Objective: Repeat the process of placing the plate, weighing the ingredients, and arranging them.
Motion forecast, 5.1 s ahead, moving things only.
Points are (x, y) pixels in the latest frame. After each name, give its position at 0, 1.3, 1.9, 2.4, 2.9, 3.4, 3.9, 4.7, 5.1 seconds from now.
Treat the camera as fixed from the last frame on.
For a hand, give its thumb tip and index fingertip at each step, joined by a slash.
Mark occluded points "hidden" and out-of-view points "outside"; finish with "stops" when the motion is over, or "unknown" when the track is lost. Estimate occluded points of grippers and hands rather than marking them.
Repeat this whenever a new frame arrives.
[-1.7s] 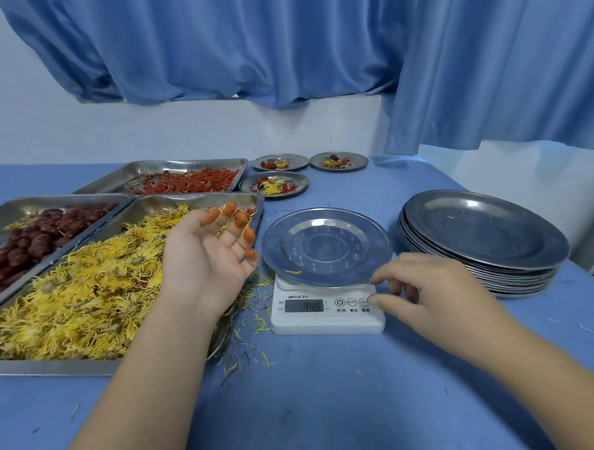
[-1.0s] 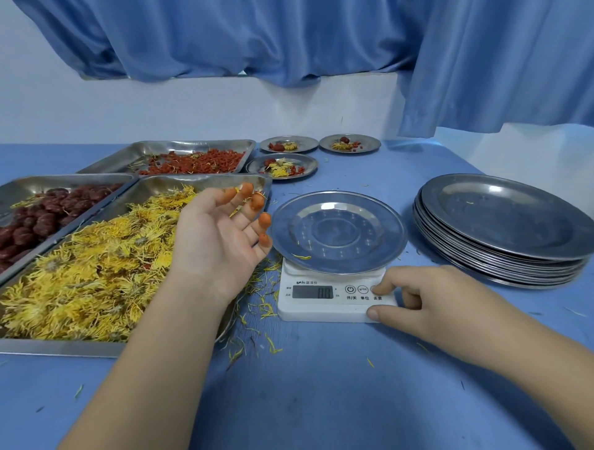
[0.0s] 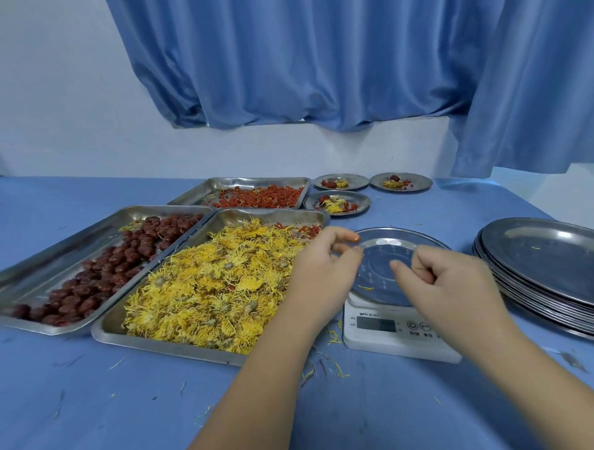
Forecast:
left hand: (358, 246)/(364, 239) (228, 238)/(232, 235) (234, 296)/(253, 271) (241, 243)/(273, 231) (246, 239)/(259, 234) (267, 225)/(263, 230) (260, 255)/(270, 239) (257, 267)/(265, 245) (234, 238)/(255, 219)
right hand: (393, 267)/(439, 287) (389, 298)/(438, 316) (388, 299)/(435, 316) (383, 303)/(432, 318) (382, 303)/(431, 318) (386, 301)/(435, 317) stops

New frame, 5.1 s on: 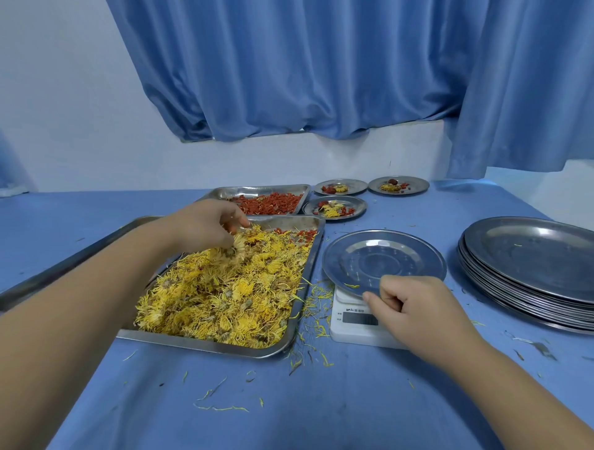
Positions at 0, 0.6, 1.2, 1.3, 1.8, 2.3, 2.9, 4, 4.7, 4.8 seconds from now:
bunch of dried yellow chrysanthemums: (238, 243) (318, 248) (374, 261) stops
left hand: (231, 243)/(250, 226) (316, 237)/(332, 221) (363, 243)/(381, 237) (358, 240)/(373, 237) (304, 229)/(316, 228) (175, 226)/(183, 230) (155, 265)/(167, 258) (365, 268)/(355, 253) (272, 202)/(272, 207) (268, 198)/(268, 203)
right hand: (366, 296)/(406, 310) (390, 271)/(432, 288) (396, 266)/(440, 284) (395, 267)/(439, 285) (365, 285)/(394, 302) (311, 285)/(310, 283) (323, 275)/(323, 282) (401, 228)/(395, 231) (353, 193)/(351, 207) (353, 195)/(353, 210)

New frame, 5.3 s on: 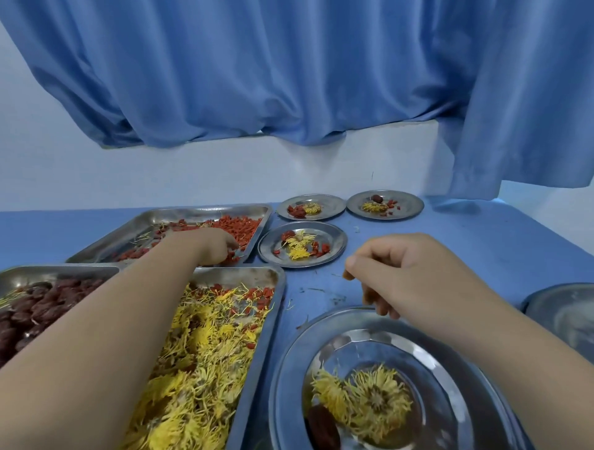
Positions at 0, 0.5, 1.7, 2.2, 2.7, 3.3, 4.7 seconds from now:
pinch of red goji berries: hidden hidden (232, 231) (335, 279) (339, 334) (395, 245) (395, 245)
left hand: (214, 250)/(236, 245) (217, 255)/(234, 261) (235, 239)/(237, 235) (343, 289)/(359, 290) (381, 308)/(388, 310) (333, 297)/(352, 288) (288, 300)/(308, 310)
right hand: (347, 255)/(345, 274) (350, 248)/(353, 271) (359, 242)/(364, 267) (393, 197)/(393, 227) (404, 233)/(408, 256) (396, 307)/(403, 315) outside

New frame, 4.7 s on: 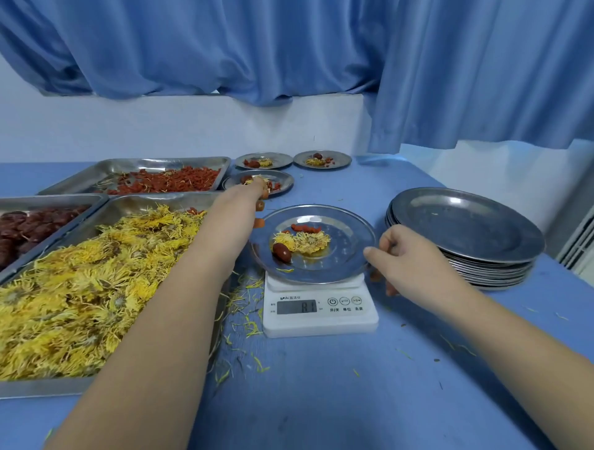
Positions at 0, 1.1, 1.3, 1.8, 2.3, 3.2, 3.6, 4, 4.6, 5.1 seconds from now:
small steel plate: (315, 243) (327, 186) (331, 189) (325, 180) stops
wide steel plate: (467, 224) (467, 224) (467, 224) (467, 224) (467, 224) (467, 224) (464, 222) (462, 222) (404, 208) (325, 245)
left hand: (260, 174)/(271, 188) (199, 151)/(233, 151) (199, 150)/(235, 151) (201, 150)/(239, 151) (263, 171)/(283, 178) (284, 191)/(298, 196) (283, 189)/(296, 195) (282, 191)/(295, 196) (265, 185)/(273, 185) (240, 175)/(248, 172)
right hand: (365, 249)/(381, 257) (343, 193)/(346, 190) (336, 196)/(352, 192) (345, 175)/(345, 180) (334, 157)/(331, 161) (433, 244)/(431, 238) (429, 239)/(433, 226) (426, 237)/(428, 236) (426, 218)/(427, 232) (375, 272)/(376, 280)

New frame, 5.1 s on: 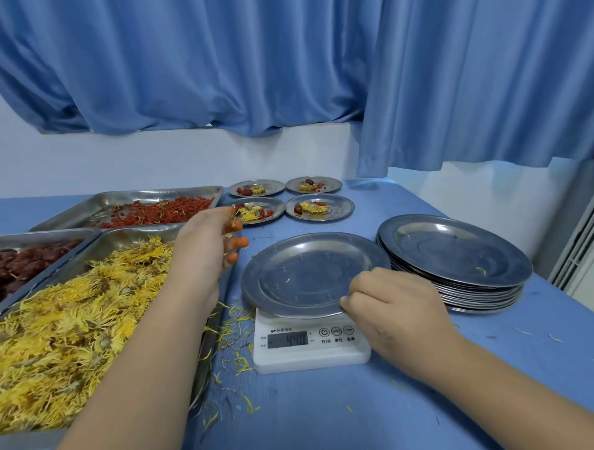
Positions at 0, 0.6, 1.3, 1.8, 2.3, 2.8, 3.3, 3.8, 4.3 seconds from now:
left hand: (229, 209)/(237, 205) (231, 211)/(235, 206) (238, 213)/(242, 210) (243, 215)/(248, 215) (242, 220)/(252, 215) (245, 217)/(257, 210) (72, 247)/(81, 244) (92, 290)/(99, 266) (116, 247)/(136, 229)
right hand: (365, 301)/(366, 310) (336, 321)/(351, 323) (354, 359)/(343, 326) (344, 355)/(346, 329) (371, 307)/(366, 316) (335, 281)/(329, 297) (309, 325)/(309, 341) (317, 322)/(312, 339) (322, 317)/(315, 335)

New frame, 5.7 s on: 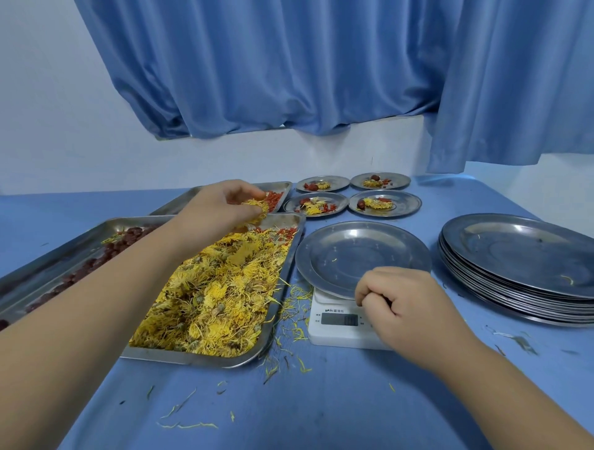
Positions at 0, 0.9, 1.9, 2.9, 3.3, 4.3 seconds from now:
dried yellow chrysanthemum: (255, 210) (334, 257) stops
dried red date: hidden hidden hidden (149, 233) (289, 242) (347, 273)
left hand: (261, 207)/(266, 195) (364, 206)/(372, 229) (138, 216)/(141, 225) (156, 238)/(161, 229) (293, 248)/(298, 239) (236, 180)/(234, 191)
right hand: (377, 295)/(367, 310) (412, 272)/(397, 285) (277, 285)/(267, 276) (296, 265)/(282, 269) (380, 230)/(365, 218) (337, 176)/(330, 182)

